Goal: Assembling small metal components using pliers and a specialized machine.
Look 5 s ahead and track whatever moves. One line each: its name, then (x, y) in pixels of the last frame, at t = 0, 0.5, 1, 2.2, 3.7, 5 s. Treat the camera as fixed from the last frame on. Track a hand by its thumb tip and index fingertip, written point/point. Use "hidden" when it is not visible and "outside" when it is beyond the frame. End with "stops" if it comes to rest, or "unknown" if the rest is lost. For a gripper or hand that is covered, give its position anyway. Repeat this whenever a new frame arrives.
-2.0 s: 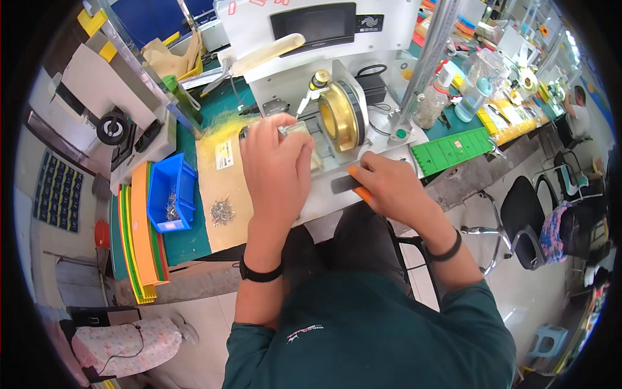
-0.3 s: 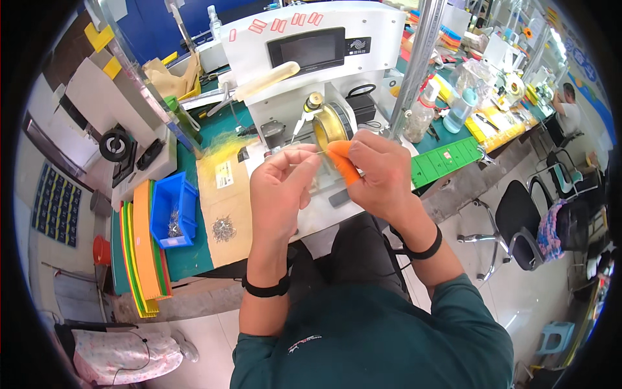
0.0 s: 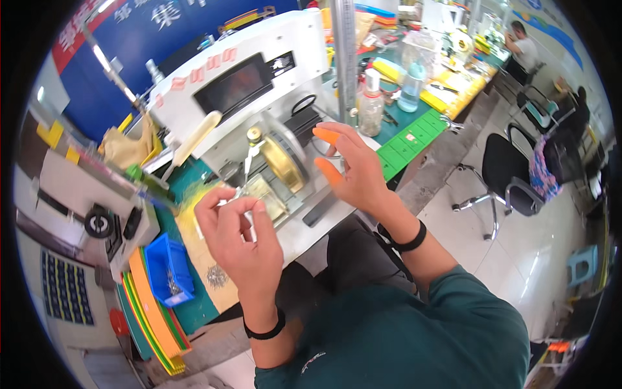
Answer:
small metal needle: (255, 202) (286, 194) (241, 217) (265, 199) (286, 209) (435, 131)
left hand: (259, 204)/(257, 203) (292, 200)/(289, 200) (243, 221)/(239, 223) (262, 208)/(260, 207) (274, 220)/(273, 217) (429, 150)/(435, 124)
right hand: (326, 162)/(324, 144) (379, 137)/(370, 124) outside (285, 199)/(277, 194) (303, 196)/(296, 208) (438, 137)/(437, 135)

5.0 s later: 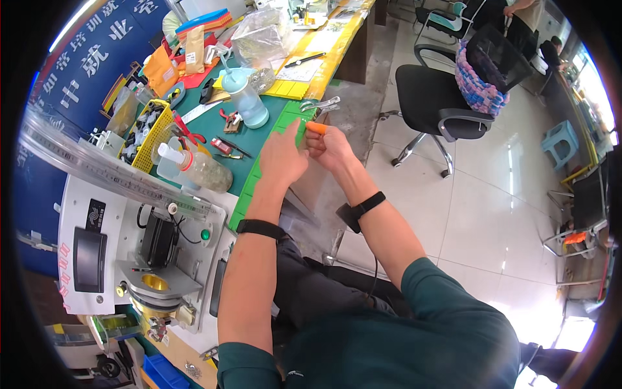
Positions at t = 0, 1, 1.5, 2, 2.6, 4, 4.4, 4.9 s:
small metal needle: hidden hidden hidden hidden (190, 357) (154, 309) (149, 309) (153, 316)
left hand: (305, 153)/(297, 118) (315, 171)/(301, 134) (167, 385)/(167, 383) (200, 370)/(197, 370) (187, 358)/(185, 359) (160, 314)/(151, 313) (148, 313)/(149, 316) (152, 320)/(150, 320)
right hand: (313, 126)/(309, 125) (362, 125)/(359, 127) (223, 366)/(222, 361) (196, 354)/(190, 353) (202, 351)/(195, 350) (165, 347)/(166, 343) (163, 316)/(165, 315) (164, 307)/(167, 305)

